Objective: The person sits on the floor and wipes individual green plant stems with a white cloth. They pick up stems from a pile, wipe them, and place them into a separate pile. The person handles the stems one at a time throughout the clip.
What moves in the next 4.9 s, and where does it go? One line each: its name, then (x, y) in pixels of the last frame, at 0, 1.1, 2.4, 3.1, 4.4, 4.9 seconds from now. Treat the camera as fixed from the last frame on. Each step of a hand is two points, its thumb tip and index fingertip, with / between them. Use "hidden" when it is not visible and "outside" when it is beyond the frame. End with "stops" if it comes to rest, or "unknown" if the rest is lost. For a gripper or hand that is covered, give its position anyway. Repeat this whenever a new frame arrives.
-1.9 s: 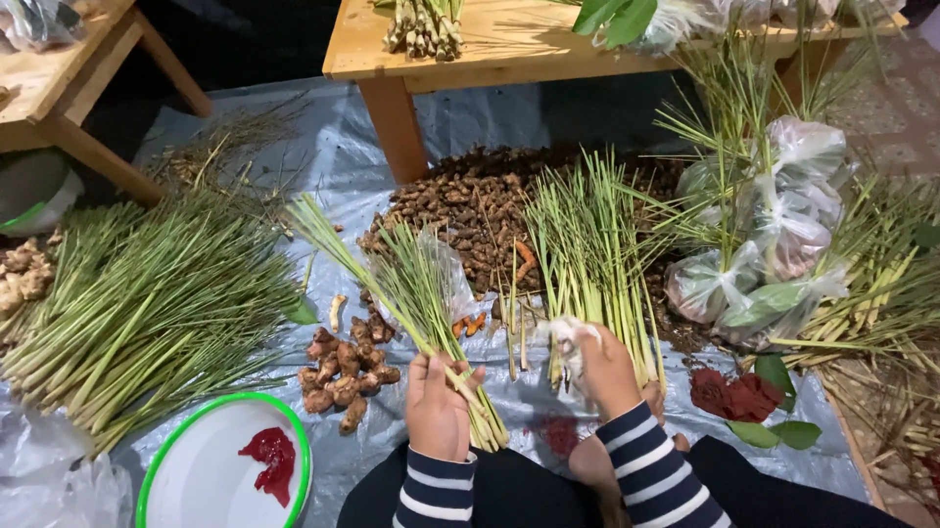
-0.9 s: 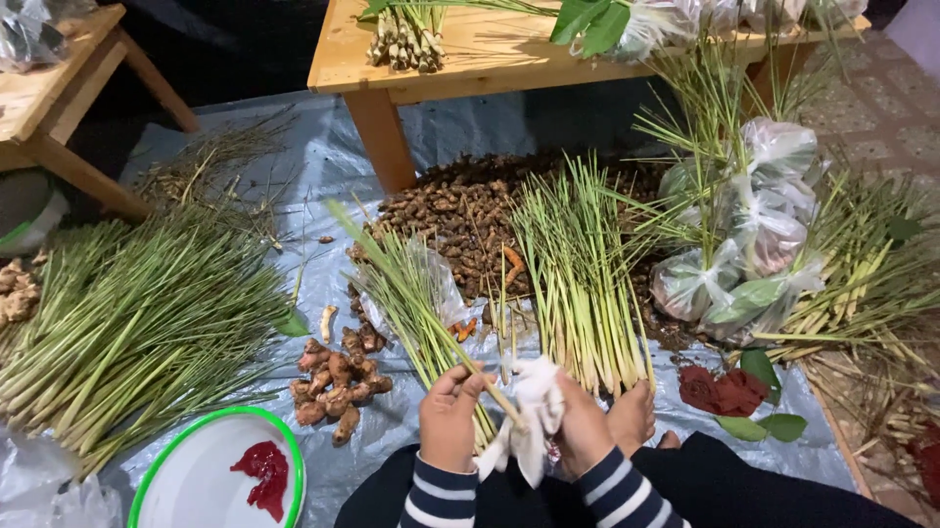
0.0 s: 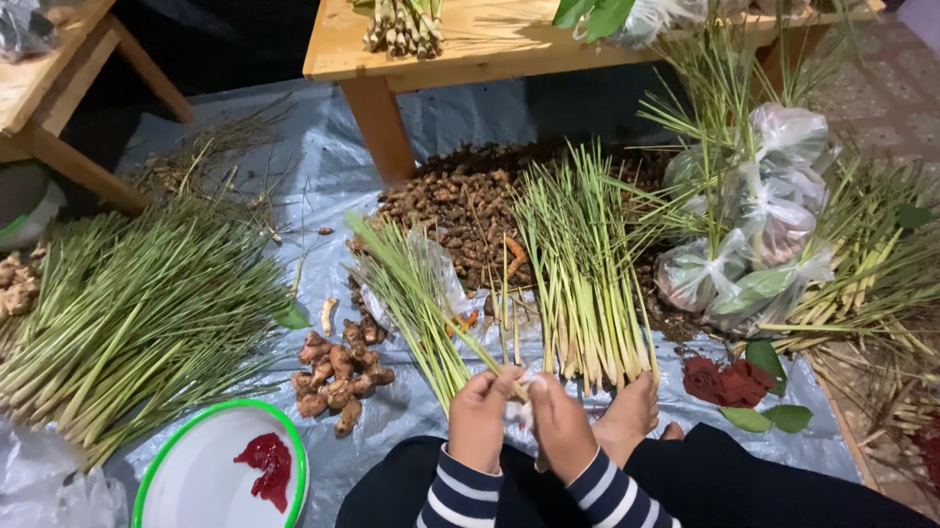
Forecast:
white cloth: (521, 411) (536, 370) (584, 368) (588, 369) (675, 346) (567, 356)
leafy lemongrass stalk: (445, 315) (597, 289) (634, 309) (617, 345) (517, 362) (519, 377)
left hand: (510, 372)/(522, 371) (553, 422)/(528, 374) (567, 439)/(559, 423) (572, 428)/(569, 418) (527, 393)/(511, 368) (523, 401)/(513, 388)
right hand: (536, 386)/(523, 398) (545, 377)/(538, 364) (596, 361)/(590, 369) (606, 363)/(597, 358) (722, 333)/(685, 298) (578, 376)/(612, 344)

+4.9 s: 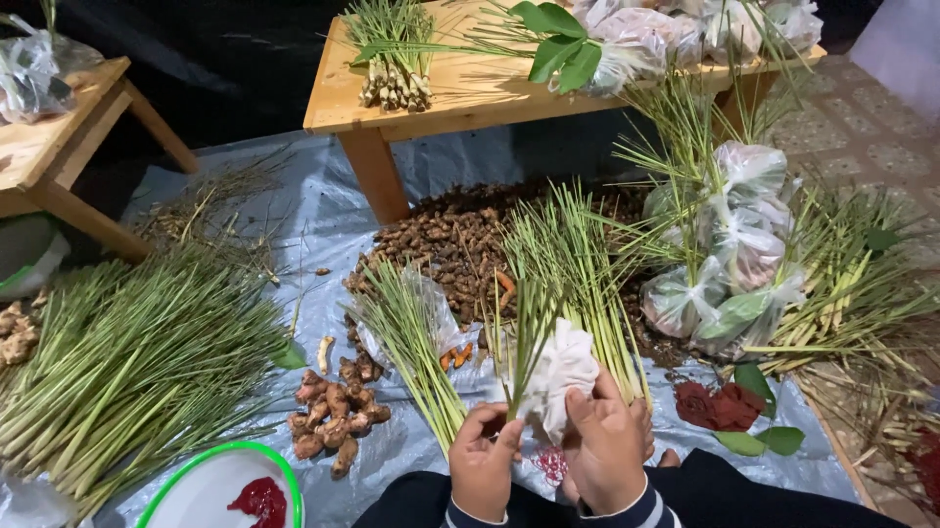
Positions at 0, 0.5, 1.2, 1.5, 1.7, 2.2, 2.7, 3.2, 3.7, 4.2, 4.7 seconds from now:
white cloth: (558, 375) (564, 389) (581, 403) (587, 406) (610, 398) (696, 370) (586, 391) (592, 395) (583, 401) (592, 400) (606, 407)
leafy lemongrass stalk: (514, 399) (535, 407) (549, 408) (559, 414) (559, 415) (525, 401) (504, 386) (520, 392) (545, 403) (552, 406) (568, 408)
left hand: (519, 422)/(509, 410) (530, 431)/(527, 424) (540, 436)/(537, 431) (544, 438)/(543, 433) (541, 440)/(540, 431) (524, 431)/(521, 412) (502, 417)/(496, 398) (514, 419)/(507, 404) (532, 429)/(529, 413) (536, 429)/(534, 415) (543, 434)/(543, 421)
right hand: (569, 393)/(601, 363) (551, 409)/(569, 374) (556, 413)/(574, 397) (573, 408)/(593, 387) (605, 393)/(617, 378) (756, 359)/(706, 326) (621, 382)/(589, 352) (620, 401)/(605, 363) (578, 412)/(596, 377) (585, 409)/(604, 379) (598, 398)/(609, 387)

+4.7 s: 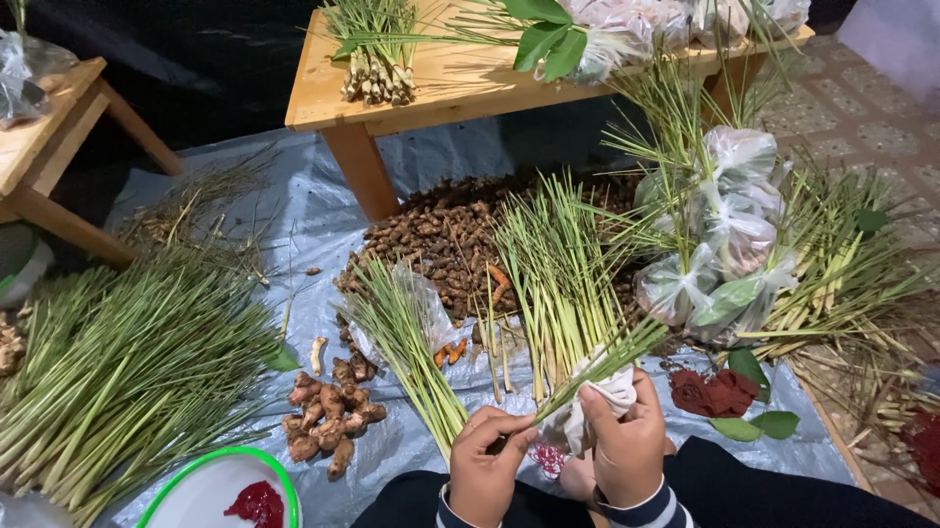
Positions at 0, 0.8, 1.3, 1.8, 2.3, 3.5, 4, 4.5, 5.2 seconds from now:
white cloth: (596, 397) (650, 381) (566, 387) (551, 385) (632, 342) (576, 368) (640, 339) (655, 356) (506, 450)
leafy lemongrass stalk: (558, 400) (561, 414) (504, 388) (569, 374) (571, 371) (584, 387) (602, 409) (452, 354) (420, 361)
left hand: (534, 428)/(534, 414) (537, 433)/(540, 419) (506, 418)/(498, 412) (556, 456)/(555, 448) (547, 454)/(559, 450) (560, 467)/(569, 473) (557, 479)/(567, 489) (499, 407)/(509, 406) (471, 394)/(483, 401)
right hand: (588, 389)/(599, 377) (674, 363)/(677, 353) (602, 379)/(579, 360) (575, 374)/(563, 372) (684, 339)/(651, 311) (594, 359)/(580, 360) (679, 314)/(662, 302) (685, 345)/(649, 327) (510, 426)/(497, 443)

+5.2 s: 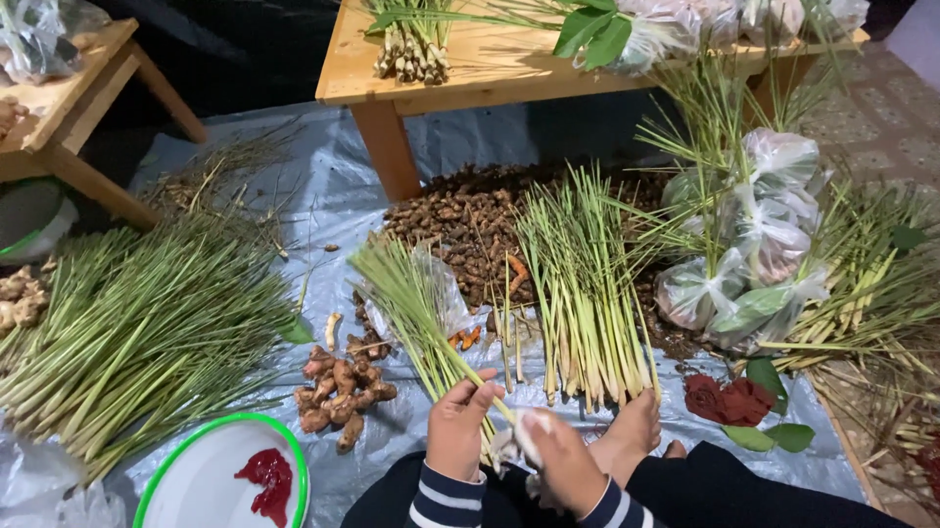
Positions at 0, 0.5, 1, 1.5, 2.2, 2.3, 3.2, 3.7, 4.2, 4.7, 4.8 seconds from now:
white cloth: (520, 440) (510, 443) (587, 473) (628, 477) (635, 477) (637, 474) (714, 451) (719, 419) (690, 414) (631, 418) (639, 415)
leafy lemongrass stalk: (441, 345) (446, 345) (392, 353) hidden hidden hidden hidden hidden hidden hidden hidden
slender lemongrass stalk: hidden hidden hidden hidden hidden hidden hidden hidden (546, 317) (492, 298) (494, 298)
left hand: (492, 382)/(502, 389) (482, 379)/(481, 374) (421, 367)/(404, 349) (434, 380)/(406, 348) (450, 382)/(416, 345) (449, 379)/(408, 346) (525, 378)/(525, 379) (571, 394)/(566, 399) (549, 379)/(550, 380) (516, 389)/(511, 381) (520, 395)/(518, 387)
right hand: (526, 417)/(511, 433) (503, 446)/(502, 425) (595, 446)/(578, 457) (644, 458)/(635, 447) (649, 460)/(635, 452) (652, 458)/(638, 453) (725, 446)/(715, 430) (709, 438)/(715, 427) (722, 396)/(717, 381) (649, 420)/(670, 418) (668, 426)/(673, 433)

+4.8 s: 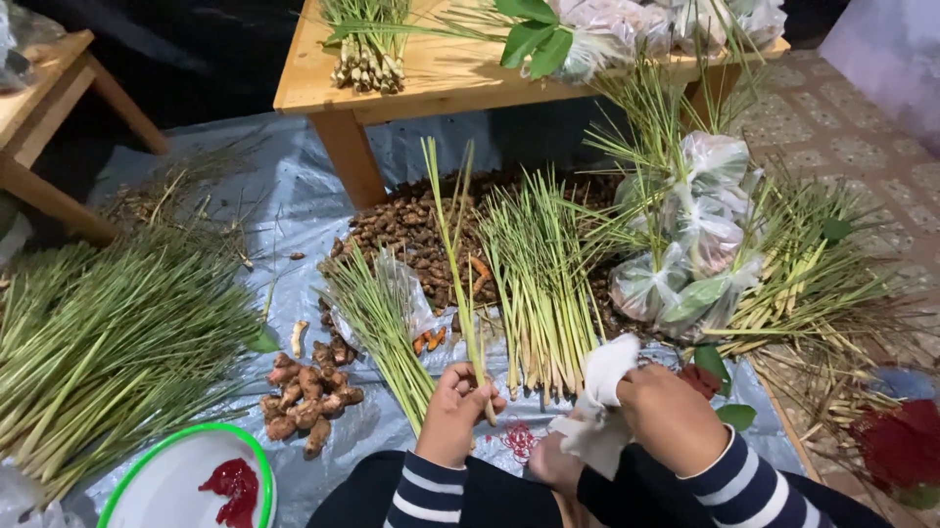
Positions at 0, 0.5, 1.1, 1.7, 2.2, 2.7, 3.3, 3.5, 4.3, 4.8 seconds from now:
white cloth: (602, 399) (576, 400) (506, 415) (525, 414) (517, 441) (564, 412) (521, 442) (534, 474) (511, 472) (548, 397)
slender lemongrass stalk: (460, 293) (451, 293) (422, 298) (402, 324) (440, 318) (433, 329) (460, 315) (451, 330) (493, 322) (624, 309)
left hand: (487, 385)/(485, 378) (500, 381)/(494, 377) (507, 398)/(498, 384) (480, 380)/(485, 374) (504, 395)/(503, 391) (477, 382)/(490, 371) (506, 387)/(496, 388) (490, 384)/(483, 388) (509, 389)/(515, 384) (531, 422)/(538, 428)
right hand: (628, 408)/(633, 414) (617, 380)/(615, 371) (523, 418)/(504, 403) (565, 409)/(553, 391) (517, 425)/(505, 418) (597, 377)/(572, 369) (523, 423)/(517, 440) (521, 414)/(517, 437) (525, 415)/(515, 439) (569, 388)/(550, 377)

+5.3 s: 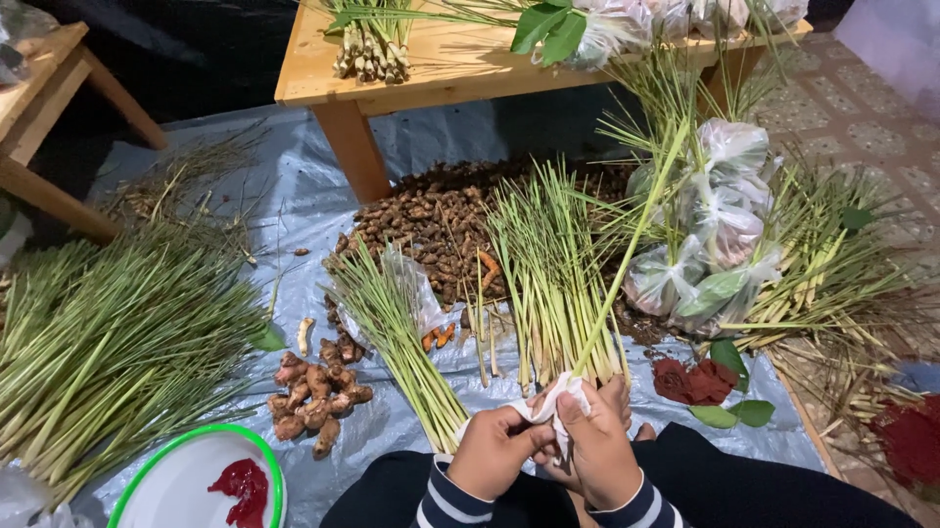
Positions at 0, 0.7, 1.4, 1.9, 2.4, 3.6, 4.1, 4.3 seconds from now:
white cloth: (555, 406) (594, 387) (556, 406) (547, 400) (600, 377) (643, 379) (603, 396) (621, 381)
slender lemongrass stalk: (617, 282) (638, 316) (567, 368) (553, 390) (528, 385) (542, 387) stops
left hand: (552, 431)/(549, 443) (570, 450)/(568, 427) (564, 462)/(562, 453) (557, 435)/(553, 407) (516, 410)/(516, 408) (522, 411)/(519, 408) (529, 416)/(525, 412) (528, 415)/(528, 417)
right hand: (560, 389)/(540, 402) (604, 365)/(586, 371) (560, 392)/(545, 387) (554, 393)/(545, 404) (637, 378)/(614, 342) (638, 388)/(676, 349) (593, 387)/(619, 344) (629, 364)/(642, 348)

